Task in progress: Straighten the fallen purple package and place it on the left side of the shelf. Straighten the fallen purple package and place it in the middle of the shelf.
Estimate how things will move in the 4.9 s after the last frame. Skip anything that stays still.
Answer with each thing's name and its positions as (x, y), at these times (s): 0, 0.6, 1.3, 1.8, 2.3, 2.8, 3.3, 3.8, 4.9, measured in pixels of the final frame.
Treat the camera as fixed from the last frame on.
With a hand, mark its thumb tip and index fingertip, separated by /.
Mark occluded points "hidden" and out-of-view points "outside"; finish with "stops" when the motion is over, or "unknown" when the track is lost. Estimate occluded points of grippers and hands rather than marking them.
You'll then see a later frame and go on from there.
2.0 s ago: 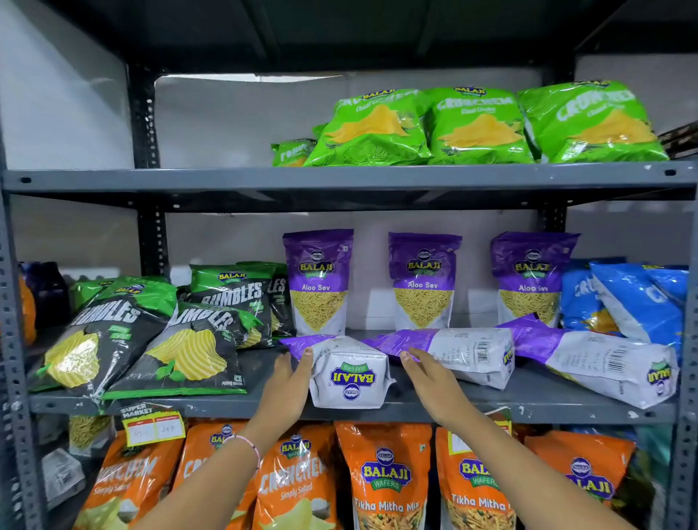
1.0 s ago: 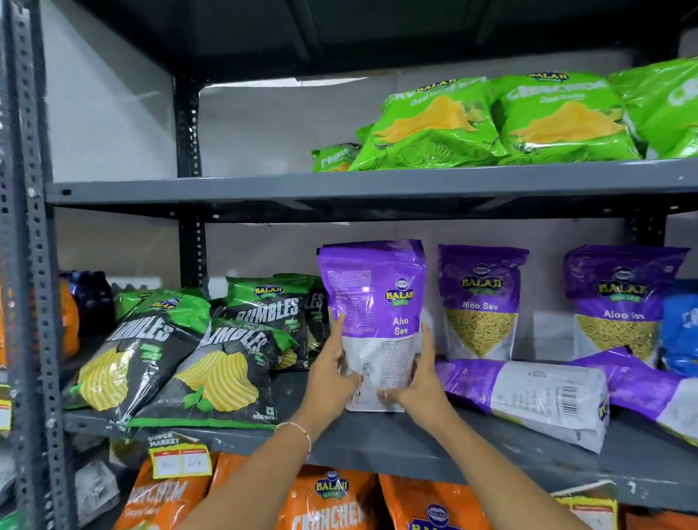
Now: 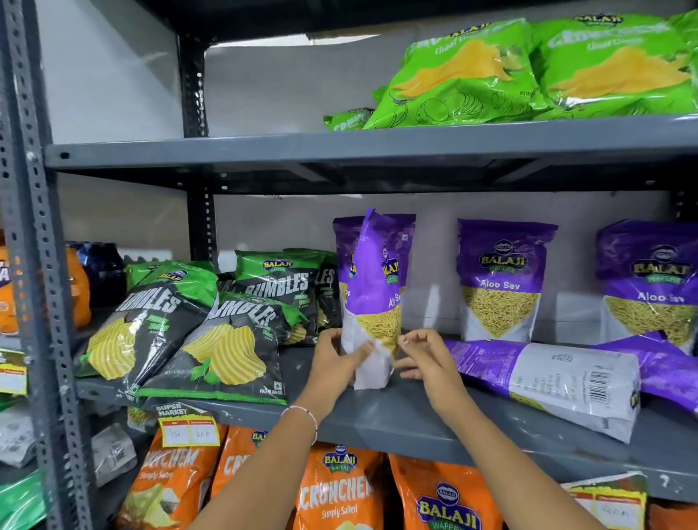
purple Aloo Sev package: (371, 304) (373, 295) (379, 306) (371, 318) stops
purple Aloo Sev package: (548, 379) (548, 379) (548, 379) (548, 379) (540, 374) (546, 321) (529, 311) (537, 312) (536, 309)
left hand: (376, 342)/(354, 336) (338, 332)/(341, 349) (338, 363)/(340, 376) (357, 374)/(352, 339) (550, 375)/(547, 378) (542, 346)/(530, 313) (496, 313)/(499, 314) (488, 312)/(478, 313) (511, 330)/(503, 332)
right hand: (400, 341)/(403, 345) (383, 355)/(406, 327) (401, 410)/(408, 367) (459, 350)/(462, 326) (568, 351)/(559, 350) (576, 370)/(601, 346) (581, 352)/(571, 344) (595, 347)/(578, 352) (595, 330)/(573, 351)

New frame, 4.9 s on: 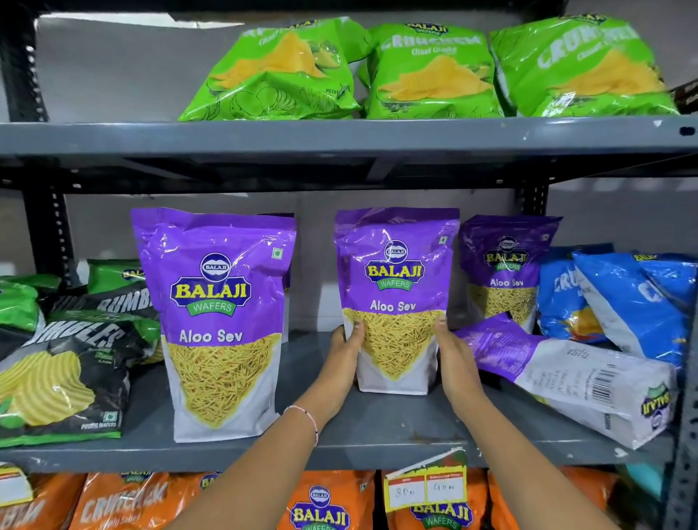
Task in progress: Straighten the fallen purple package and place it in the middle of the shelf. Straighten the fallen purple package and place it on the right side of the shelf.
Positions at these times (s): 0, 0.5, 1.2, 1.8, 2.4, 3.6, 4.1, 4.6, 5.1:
purple Aloo Sev package: (395, 303) (399, 311) (399, 321) stops
purple Aloo Sev package: (570, 377) (570, 377) (570, 377) (562, 374) (533, 305) (538, 305) (538, 306) (550, 307) (564, 316)
left hand: (369, 325)/(367, 327) (378, 349)/(362, 345) (458, 394)/(436, 357) (583, 377)/(574, 374) (495, 333)/(497, 314) (508, 320)/(503, 336) (506, 329)/(508, 333) (566, 355)/(517, 340) (575, 373)/(523, 351)
right hand: (437, 318)/(426, 339) (424, 351)/(417, 343) (527, 315)/(521, 315) (561, 330)/(583, 339) (583, 324)/(571, 320) (626, 321)/(582, 329) (611, 311)/(568, 328) (579, 337)/(574, 337) (605, 354)/(592, 348)

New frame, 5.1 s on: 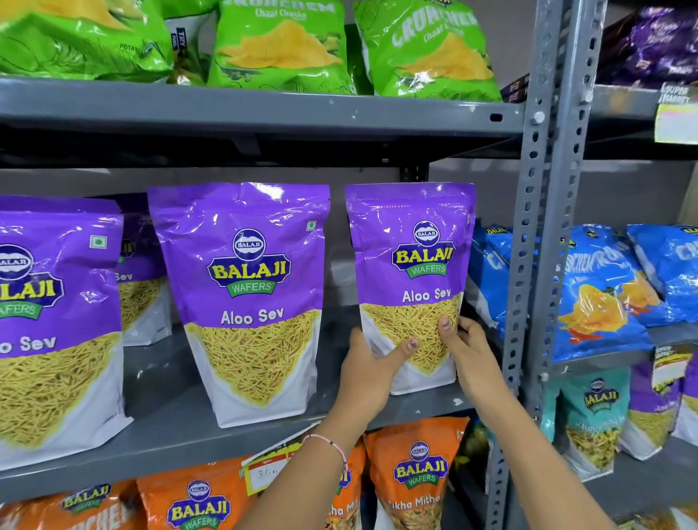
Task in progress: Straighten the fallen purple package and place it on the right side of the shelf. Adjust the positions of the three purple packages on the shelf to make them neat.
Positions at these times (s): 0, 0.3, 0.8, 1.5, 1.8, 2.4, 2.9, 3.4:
purple Aloo Sev package: (52, 333) (52, 333) (52, 333) (52, 333) (77, 327) (62, 325) (90, 323) (75, 324)
purple Aloo Sev package: (248, 306) (248, 306) (255, 309) (266, 305) (260, 305) (243, 312) stops
purple Aloo Sev package: (412, 288) (412, 289) (374, 284) stops
left hand: (417, 339)/(384, 323) (416, 351)/(369, 322) (264, 395)/(213, 340) (101, 413)/outside (103, 411)/outside (113, 415)/outside (114, 424)/outside (118, 421)/outside
right hand: (443, 320)/(442, 314) (442, 322)/(454, 314) (263, 402)/(312, 323) (257, 427)/(317, 326) (249, 425)/(320, 323) (59, 245)/(57, 235) (120, 205)/(137, 196) (89, 182)/(123, 170)

